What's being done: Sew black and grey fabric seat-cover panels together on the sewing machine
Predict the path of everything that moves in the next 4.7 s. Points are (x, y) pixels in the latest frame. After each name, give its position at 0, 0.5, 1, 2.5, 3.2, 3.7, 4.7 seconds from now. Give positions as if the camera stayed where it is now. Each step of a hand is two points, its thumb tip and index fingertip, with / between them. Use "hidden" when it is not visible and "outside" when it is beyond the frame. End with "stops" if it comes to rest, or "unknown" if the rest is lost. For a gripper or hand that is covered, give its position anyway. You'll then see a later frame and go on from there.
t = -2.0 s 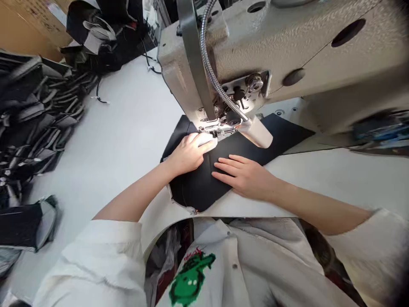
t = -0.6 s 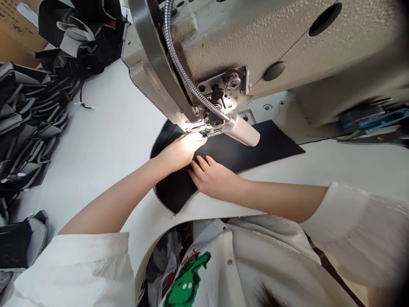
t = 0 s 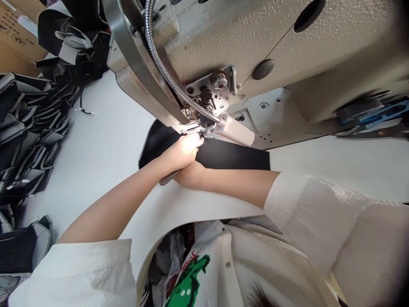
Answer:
large black fabric panel: (211, 153) (207, 155) (204, 157) (179, 139) (172, 129) (165, 112) (169, 122)

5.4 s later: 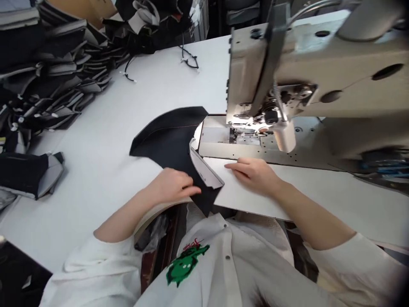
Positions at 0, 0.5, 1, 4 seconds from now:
large black fabric panel: (174, 149) (182, 170) (188, 169) (196, 170)
left hand: (194, 180)/(185, 180) (183, 161)/(176, 143) (184, 162)/(175, 144) (168, 184)/(168, 185)

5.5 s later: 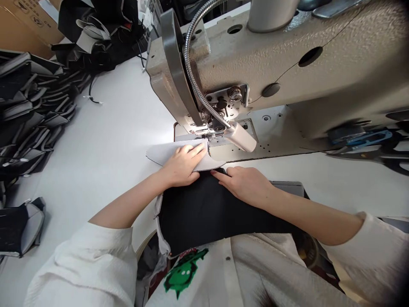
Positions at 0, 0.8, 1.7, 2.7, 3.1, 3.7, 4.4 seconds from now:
large black fabric panel: (214, 209) (214, 211) (209, 193) (218, 188) (216, 189) (216, 186) (216, 185)
small grey rounded fabric panel: (179, 154) (177, 156) (179, 138) (182, 135) stops
left hand: (194, 170)/(206, 151) (193, 172)/(206, 154) (188, 151)/(205, 146) (202, 152)/(209, 144) (205, 153)/(210, 145) (208, 149)/(211, 145) (206, 148)/(209, 143)
right hand: (222, 181)/(213, 172) (222, 180)/(221, 177) (220, 164)/(221, 165) (221, 158)/(216, 155) (221, 161)/(215, 155) (223, 157)/(215, 153) (219, 158)/(212, 151)

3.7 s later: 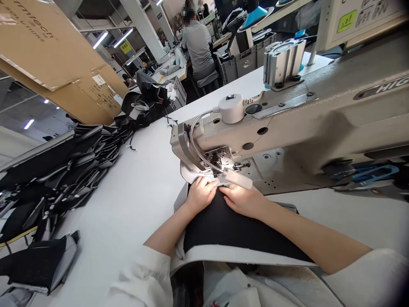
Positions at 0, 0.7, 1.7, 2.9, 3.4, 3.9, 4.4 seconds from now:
large black fabric panel: (224, 223) (224, 223) (217, 219) (207, 212) (202, 208) (199, 205) (199, 204)
small grey rounded fabric panel: (194, 176) (192, 175) (190, 174) (197, 170) (201, 170) hidden hidden
left hand: (215, 187)/(218, 183) (213, 186)/(216, 181) (210, 186)/(216, 185) (208, 182)/(212, 184) (206, 178)/(211, 180) stops
right hand: (228, 194)/(221, 190) (225, 195)/(219, 189) (229, 197)/(217, 200) (219, 199)/(214, 196) (215, 196)/(211, 190) (213, 194)/(208, 186) (215, 195)/(209, 188)

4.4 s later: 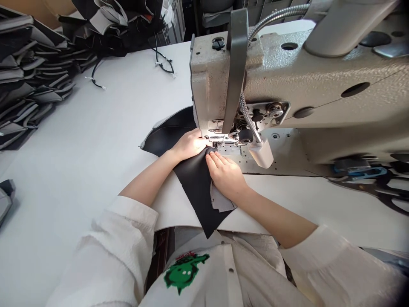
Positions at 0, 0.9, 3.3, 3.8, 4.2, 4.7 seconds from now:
large black fabric panel: (193, 172) (198, 173) (180, 226) (209, 234) (212, 243) (211, 235)
small grey rounded fabric panel: hidden (196, 109) (161, 154) (157, 168) (171, 168) (175, 165)
left hand: (207, 143)/(211, 146) (195, 147)/(194, 133) (205, 180)/(216, 165) (168, 249)/(187, 207) (188, 189)/(199, 170) (203, 176)/(203, 164)

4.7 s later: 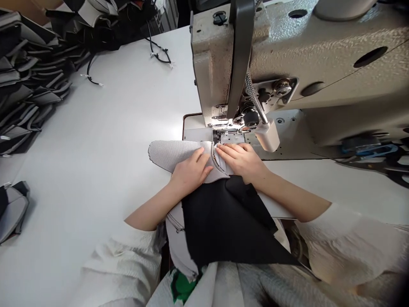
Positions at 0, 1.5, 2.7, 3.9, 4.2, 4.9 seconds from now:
large black fabric panel: (220, 220) (225, 219) (225, 201) (225, 185) (222, 184) (218, 178)
small grey rounded fabric panel: (180, 156) (181, 155) (202, 144) (198, 129) (204, 133) (204, 127)
left hand: (208, 166)/(208, 154) (210, 165)/(212, 151) (213, 170)/(218, 158) (201, 160)/(215, 151) (206, 158)/(217, 146) (200, 149)/(214, 144)
right hand: (229, 164)/(215, 149) (225, 164)/(215, 158) (229, 160)/(220, 149) (223, 148)/(226, 149) (227, 145)/(224, 146) (224, 148)/(216, 143)

